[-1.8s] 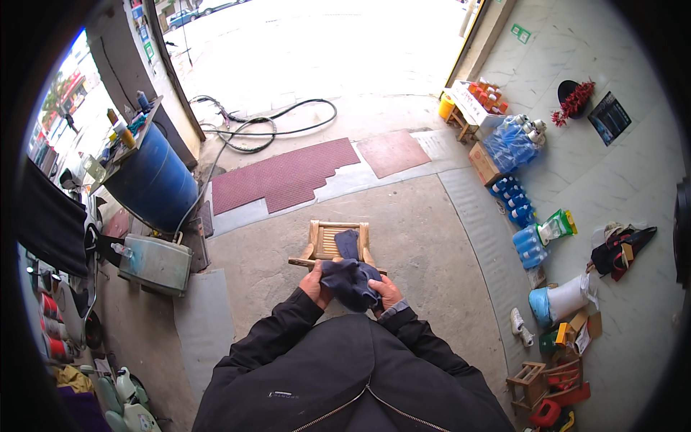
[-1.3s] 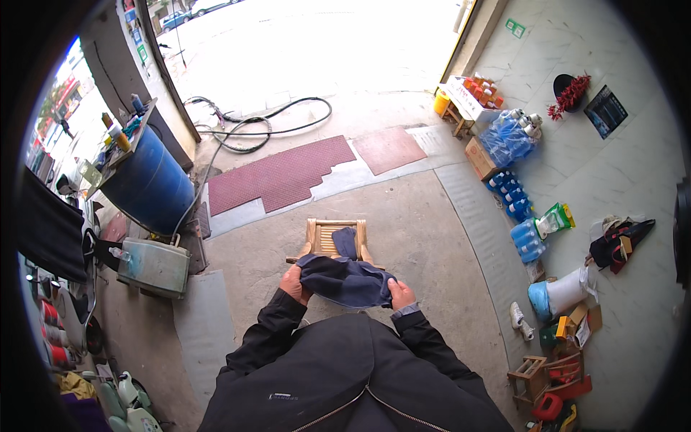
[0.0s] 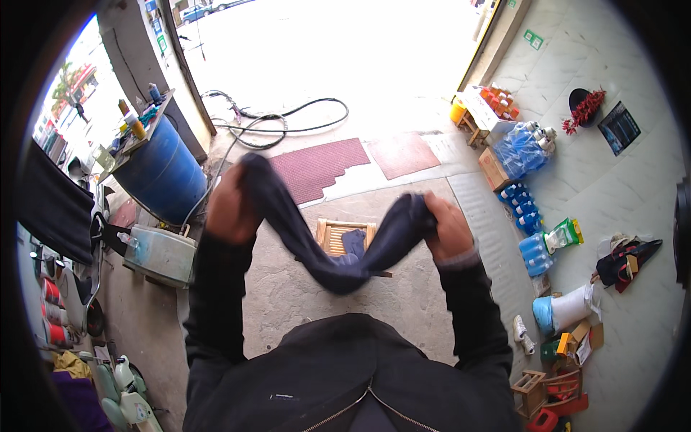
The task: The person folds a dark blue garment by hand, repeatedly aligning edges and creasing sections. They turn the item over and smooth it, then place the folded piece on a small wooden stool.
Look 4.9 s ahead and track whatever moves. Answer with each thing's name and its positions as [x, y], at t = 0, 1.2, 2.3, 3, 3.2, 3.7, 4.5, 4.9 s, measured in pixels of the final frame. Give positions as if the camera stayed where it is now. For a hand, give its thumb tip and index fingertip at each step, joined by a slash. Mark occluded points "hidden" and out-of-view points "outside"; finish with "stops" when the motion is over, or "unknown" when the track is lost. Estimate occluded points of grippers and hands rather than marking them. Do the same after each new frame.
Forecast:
dark blue garment: [341, 274] [337, 276] [347, 265] [348, 265] [347, 259] [350, 268] [344, 259] [344, 257]
left hand: [240, 161]/[258, 163] [274, 247]/[288, 251] [349, 272]/[353, 278] [334, 263]/[337, 270] [349, 273]/[351, 278] [339, 265]/[336, 277] [350, 269]/[353, 277] [355, 277]/[359, 274]
right hand: [425, 207]/[419, 194] [403, 276]/[393, 281] [368, 287]/[363, 276] [362, 288]/[359, 283] [367, 283]/[363, 283] [375, 282]/[371, 281] [364, 286]/[364, 276] [368, 288]/[365, 276]

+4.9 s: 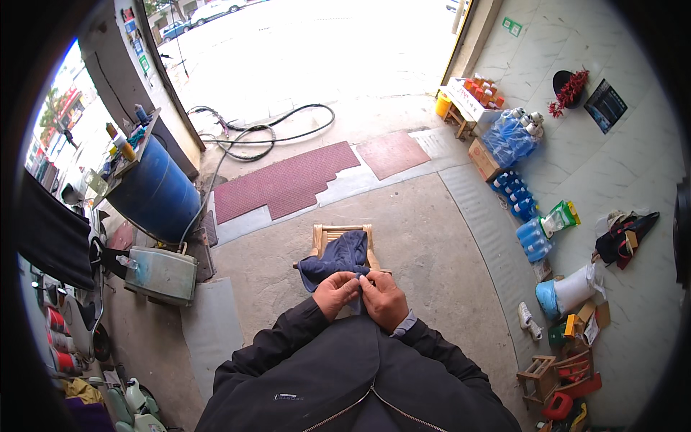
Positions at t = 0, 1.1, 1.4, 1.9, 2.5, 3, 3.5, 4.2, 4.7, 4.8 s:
dark blue garment: [340, 260] [340, 259] [354, 274] [349, 271] [351, 272] [352, 268] stops
left hand: [353, 279]/[356, 276] [357, 283]/[356, 277] [347, 265]/[345, 259] [322, 247]/[318, 242] [316, 250]/[313, 245] [323, 252]/[320, 247] [320, 252]/[318, 247] [305, 243]/[305, 237] stops
right hand: [366, 288]/[362, 277] [366, 293]/[366, 283] [370, 288]/[372, 278] [383, 287]/[384, 280] [387, 283]/[394, 286] [397, 276]/[396, 275] [403, 275]/[400, 272] [408, 269]/[406, 267] [408, 274]/[404, 274] [407, 273]/[402, 272]

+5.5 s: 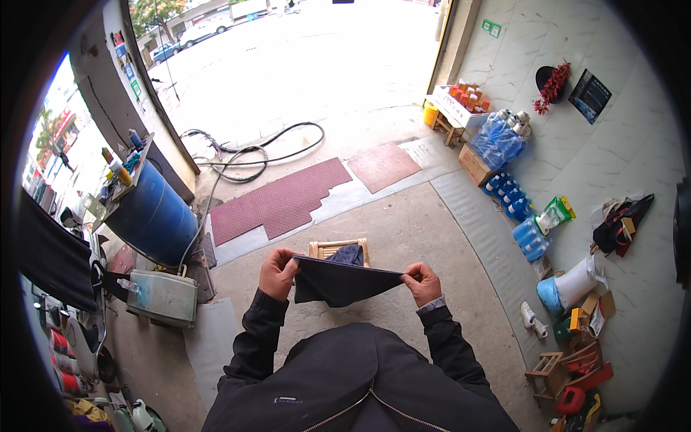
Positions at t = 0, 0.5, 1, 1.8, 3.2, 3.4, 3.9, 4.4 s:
dark blue garment: [343, 280] [347, 282] [349, 281] [350, 277] [334, 276] [329, 279] [320, 283] [318, 285]
left hand: [295, 258]/[296, 256] [318, 265]/[317, 262] [318, 266]/[316, 262] [338, 280]/[337, 273] [347, 300]/[347, 294] [352, 307]/[351, 299] [357, 316]/[358, 304] [363, 324]/[361, 317]
right hand: [402, 277]/[407, 275] [407, 282]/[405, 278] [408, 285]/[401, 283] [389, 295]/[378, 285] [368, 298]/[372, 293] [370, 297]/[374, 291] [381, 311]/[380, 306] [386, 311]/[380, 307]

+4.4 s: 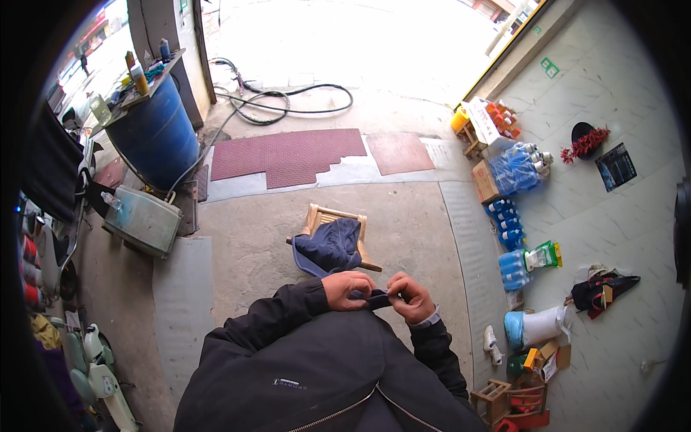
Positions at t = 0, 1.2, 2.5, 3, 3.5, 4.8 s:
dark blue garment: [330, 254] [333, 251] [333, 251] [344, 249] [344, 247] [338, 249]
left hand: [364, 306]/[364, 298] [362, 289]/[361, 281] [361, 295]/[363, 289] [357, 283]/[357, 275] [357, 278]/[353, 271] [364, 287]/[363, 277]
right hand: [392, 299]/[391, 293] [391, 278]/[392, 274] [411, 279]/[412, 275] [417, 277]/[418, 273] [424, 272]/[426, 267] [413, 276]/[415, 273]

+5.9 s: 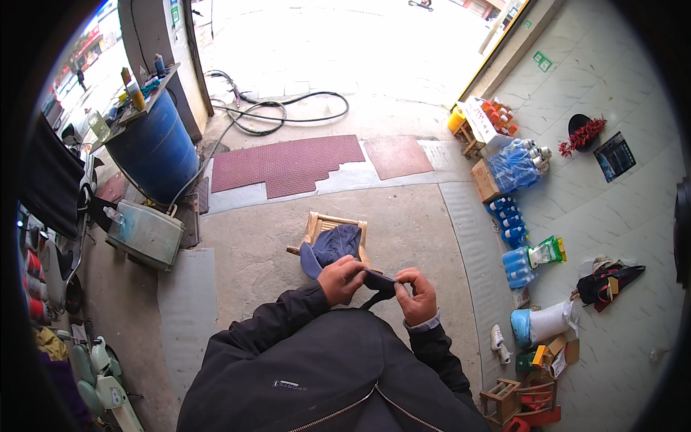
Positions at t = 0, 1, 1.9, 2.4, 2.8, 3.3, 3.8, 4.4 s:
dark blue garment: [333, 251] [345, 249] [359, 257] [373, 262] [370, 258] [363, 273] [346, 272] [416, 188]
left hand: [363, 275]/[366, 270] [362, 278]/[363, 275] [374, 292]/[377, 281] [370, 246]/[364, 244] [372, 239]/[367, 238] [359, 272]/[352, 270] [305, 278]/[300, 277] [315, 155]/[314, 148]
right hand: [398, 285]/[399, 280] [383, 293]/[385, 287] [383, 287]/[386, 276] [382, 285]/[383, 280] [366, 287]/[367, 270] [360, 284]/[362, 270] [383, 257]/[385, 246] [491, 207]/[501, 199]

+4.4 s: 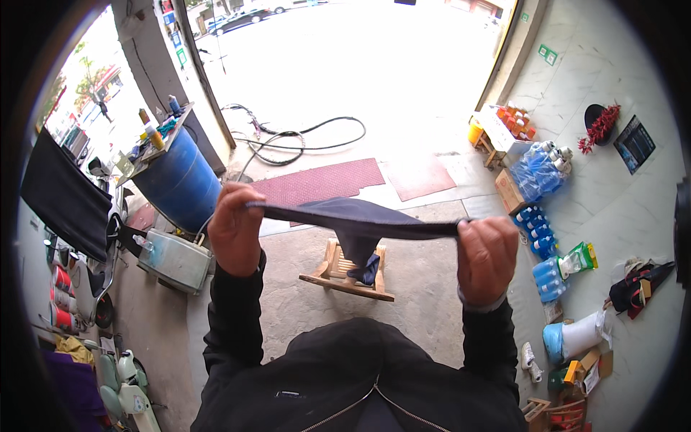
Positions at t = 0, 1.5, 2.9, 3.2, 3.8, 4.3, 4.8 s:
dark blue garment: [355, 225] [352, 270] [347, 272] stops
left hand: [262, 203]/[261, 196] [318, 280]/[315, 281] [310, 262]/[318, 268] [312, 264]/[319, 268] [305, 275]/[310, 279] [317, 306]/[310, 283] [313, 297]/[313, 290]
right hand: [459, 232]/[465, 224] [400, 308]/[406, 308] [401, 302]/[402, 299] [402, 305]/[401, 300] [401, 300]/[400, 296] [389, 301]/[388, 298] [391, 296]/[390, 291]

